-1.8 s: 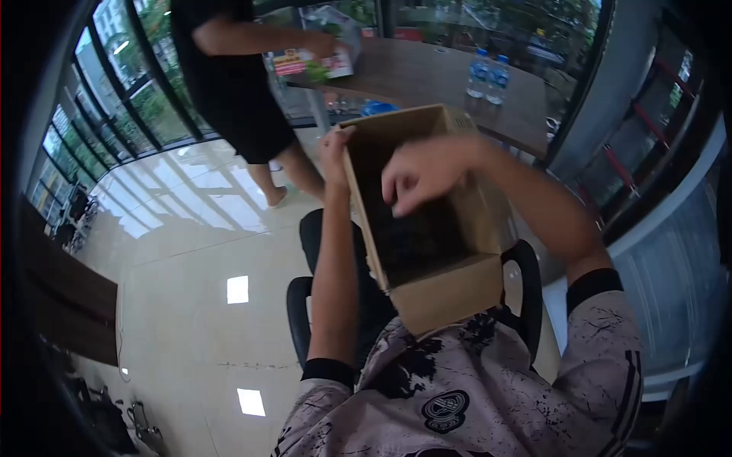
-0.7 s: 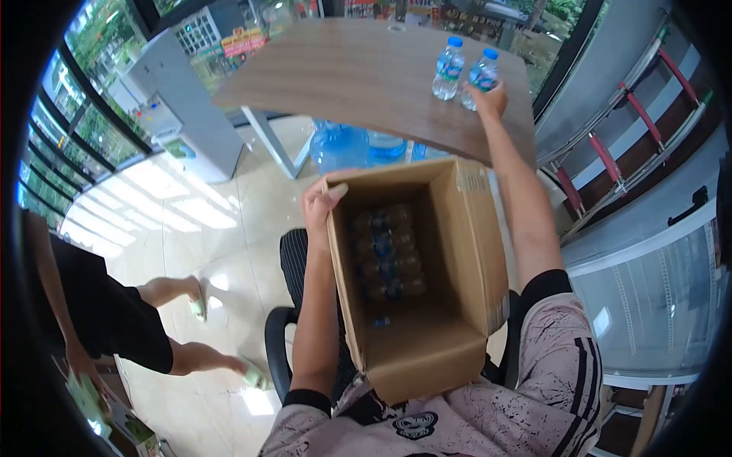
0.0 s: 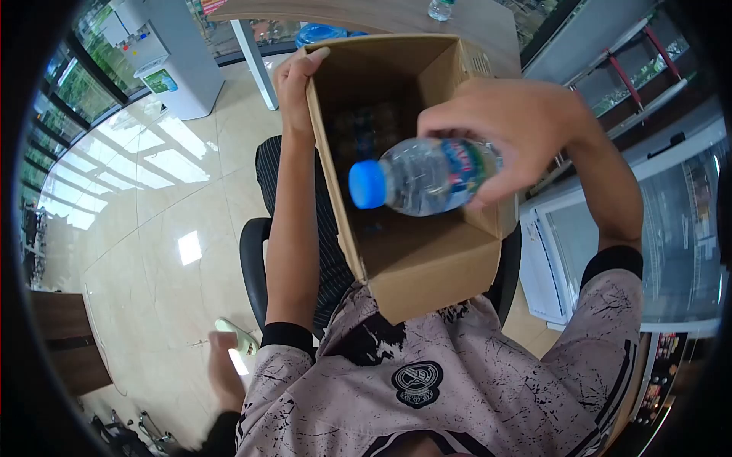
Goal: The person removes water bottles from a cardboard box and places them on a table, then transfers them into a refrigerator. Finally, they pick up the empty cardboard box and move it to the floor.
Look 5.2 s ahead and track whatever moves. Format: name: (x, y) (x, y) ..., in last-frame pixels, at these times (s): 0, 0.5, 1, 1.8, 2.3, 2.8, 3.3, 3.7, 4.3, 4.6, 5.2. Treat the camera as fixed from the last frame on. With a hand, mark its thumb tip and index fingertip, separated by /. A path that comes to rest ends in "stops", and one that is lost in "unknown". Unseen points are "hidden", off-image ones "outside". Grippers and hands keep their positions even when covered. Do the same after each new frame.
cardboard box: (409, 171) (420, 188) (418, 175) (424, 180) (417, 172) (412, 166) (403, 150) (391, 130) (405, 169) (403, 159) (394, 160)
small water bottle with blue cap: (432, 176) (402, 156) hidden hidden hidden (379, 186) stops
small water bottle with blue cap: (441, 7) (441, 7) (441, 7) (441, 7) (441, 7) (441, 7) (450, 4) outside (418, 142) (400, 144) (363, 148)
left hand: (315, 56)/(332, 55) (324, 60)/(343, 57) (323, 50)/(347, 44) (331, 58)/(351, 52) (326, 53)/(346, 44) (307, 63)/(321, 63) (314, 73)/(327, 64) (313, 67)/(326, 56) (258, 56)/(321, 52) (254, 53)/(317, 53) (243, 70)/(311, 47)
right hand: (485, 202)/(439, 147) (410, 179)/(399, 157) (395, 172)/(380, 156) (382, 175)/(372, 165) (383, 172)/(372, 153) outside (437, 4)/(460, 10) outside (457, 167)/(432, 125) (426, 165)/(405, 125) (369, 151)/(357, 130)

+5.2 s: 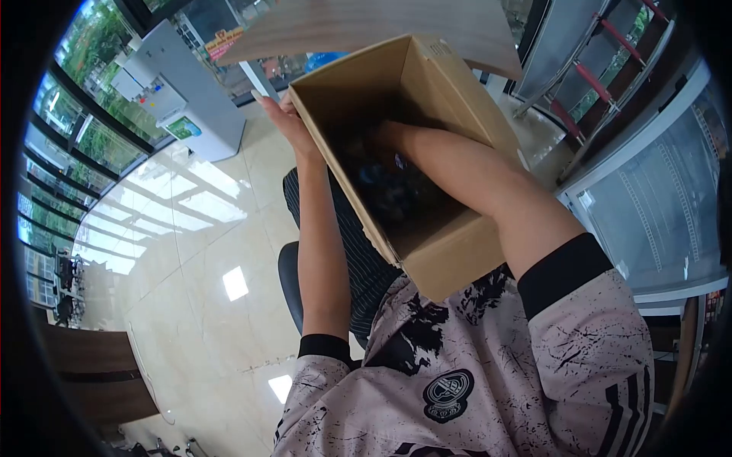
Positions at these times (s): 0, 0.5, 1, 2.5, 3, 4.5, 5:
cardboard box: (406, 162) (400, 163) (398, 154) (361, 157) (304, 157) (327, 181) (322, 182)
left hand: (255, 104)/(311, 74) (261, 94)/(317, 81) (280, 84)/(303, 67) (295, 146)/(232, 167) (273, 190)/(269, 205) (307, 199)/(302, 201) (310, 203)/(298, 209)
right hand: (389, 162)/(374, 144) (383, 160)/(371, 144) (367, 75)/(360, 39) (390, 116)/(404, 105) (308, 112)/(320, 103) (337, 160)/(346, 161) (333, 161)/(343, 160)

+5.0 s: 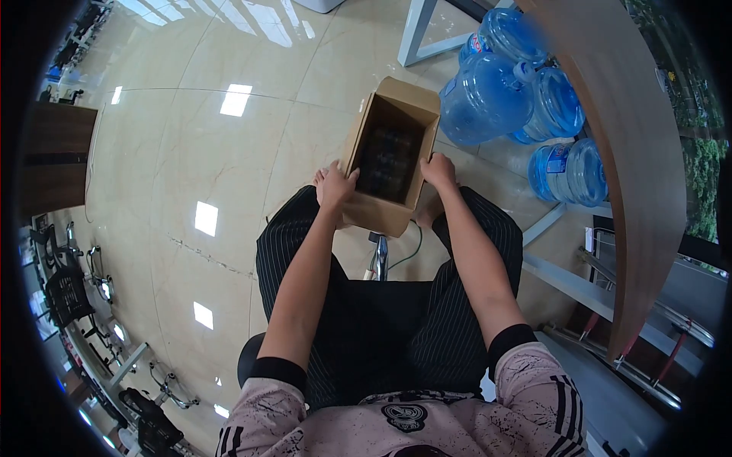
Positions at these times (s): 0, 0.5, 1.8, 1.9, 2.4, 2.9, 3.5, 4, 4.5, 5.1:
left hand: (355, 173)/(337, 162) (373, 198)/(363, 188) (378, 194)/(375, 174) (376, 194)/(373, 174) (375, 199)/(372, 178) (392, 240)/(382, 232) (387, 264)/(369, 263) (381, 260)/(368, 258) (384, 259)/(370, 259) (391, 280)/(376, 272)
right hand: (422, 158)/(431, 163) (423, 104)/(440, 103) (397, 212)/(417, 188) (385, 218)/(403, 191) (382, 221)/(399, 194) (401, 241)/(416, 241) (404, 269)/(413, 264) (398, 265)/(406, 261) (394, 256)/(404, 254) (401, 276)/(411, 267)

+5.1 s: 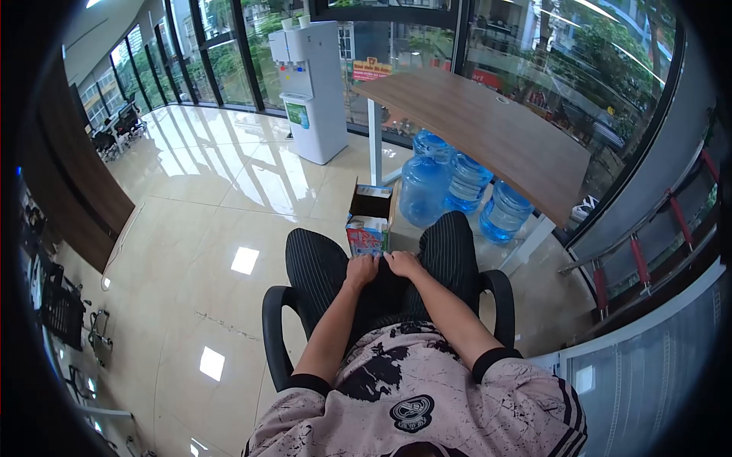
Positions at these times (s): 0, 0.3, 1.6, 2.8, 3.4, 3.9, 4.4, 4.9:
left hand: (378, 257)/(369, 262) (379, 259)/(371, 264) (383, 262)/(376, 265) (363, 222)/(359, 226) (360, 236)/(359, 230) (352, 233)/(348, 228) stops
right hand: (384, 253)/(392, 259) (385, 255)/(393, 262) (386, 258)/(392, 263) (374, 239)/(380, 240) (373, 221)/(378, 215) (375, 200)/(383, 190) (369, 245)/(369, 243) (372, 234)/(375, 227)

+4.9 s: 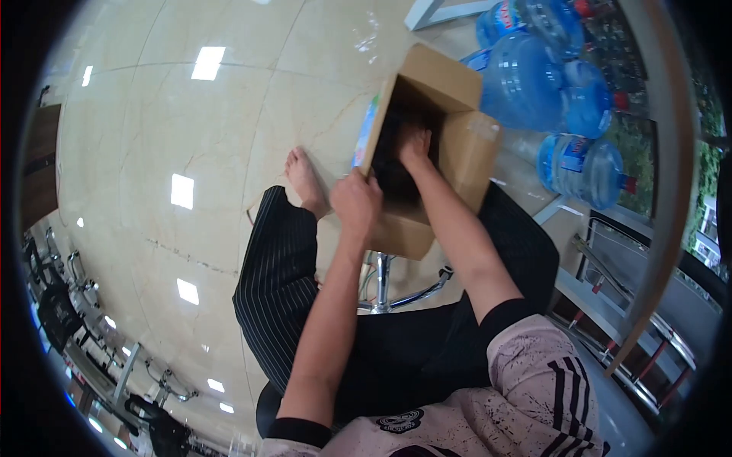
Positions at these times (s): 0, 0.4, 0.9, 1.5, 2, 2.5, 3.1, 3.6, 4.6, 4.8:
cardboard box: (426, 149) (431, 167) outside outside outside outside outside outside outside outside
small water bottle with blue cap: hidden hidden (461, 371) (461, 371) (461, 371) (461, 371) (461, 371) (461, 371) (471, 361) (473, 359)
small water bottle with blue cap: hidden hidden (528, 429) (528, 429) (507, 361) (493, 323) hidden (678, 307) (680, 351) (680, 351)
left hand: (369, 174)/(358, 176) (378, 165)/(368, 170) outside outside outside outside outside outside outside outside
right hand: (396, 141)/(404, 125) (455, 166)/(465, 172) (620, 389)/(611, 386) outside outside (482, 353)/(481, 339) unknown

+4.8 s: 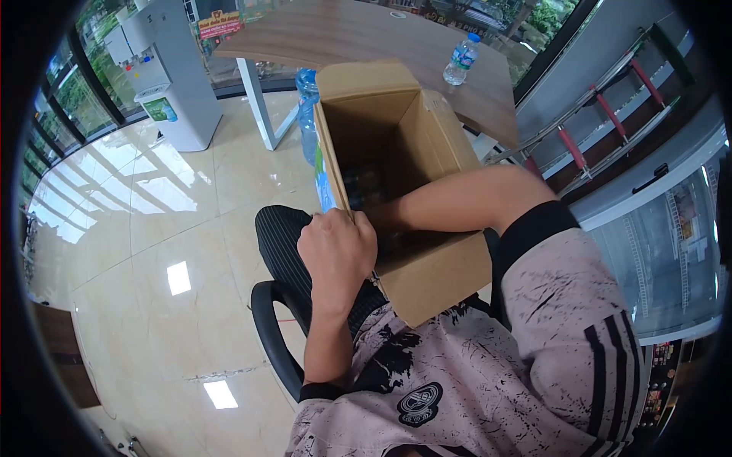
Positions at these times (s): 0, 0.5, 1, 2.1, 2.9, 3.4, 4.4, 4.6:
small water bottle with blue cap: (383, 234) (446, 96) (491, 77) (486, 70) stops
small water bottle with blue cap: hidden hidden hidden hidden (362, 189) (455, 37) (432, 40) (432, 40)
left hand: (353, 212)/(342, 234) (341, 221)/(333, 243) (346, 219)/(336, 244) (357, 218)/(348, 239) (346, 220)/(337, 242) (341, 232)/(332, 254) stops
right hand: (372, 237)/(355, 227) (482, 96)/(473, 63) (488, 66)/(505, 67) (343, 197)/(339, 193) (353, 175)/(356, 166) outside/(474, 1) (411, 4)/(428, 2) (380, 93)/(397, 93)

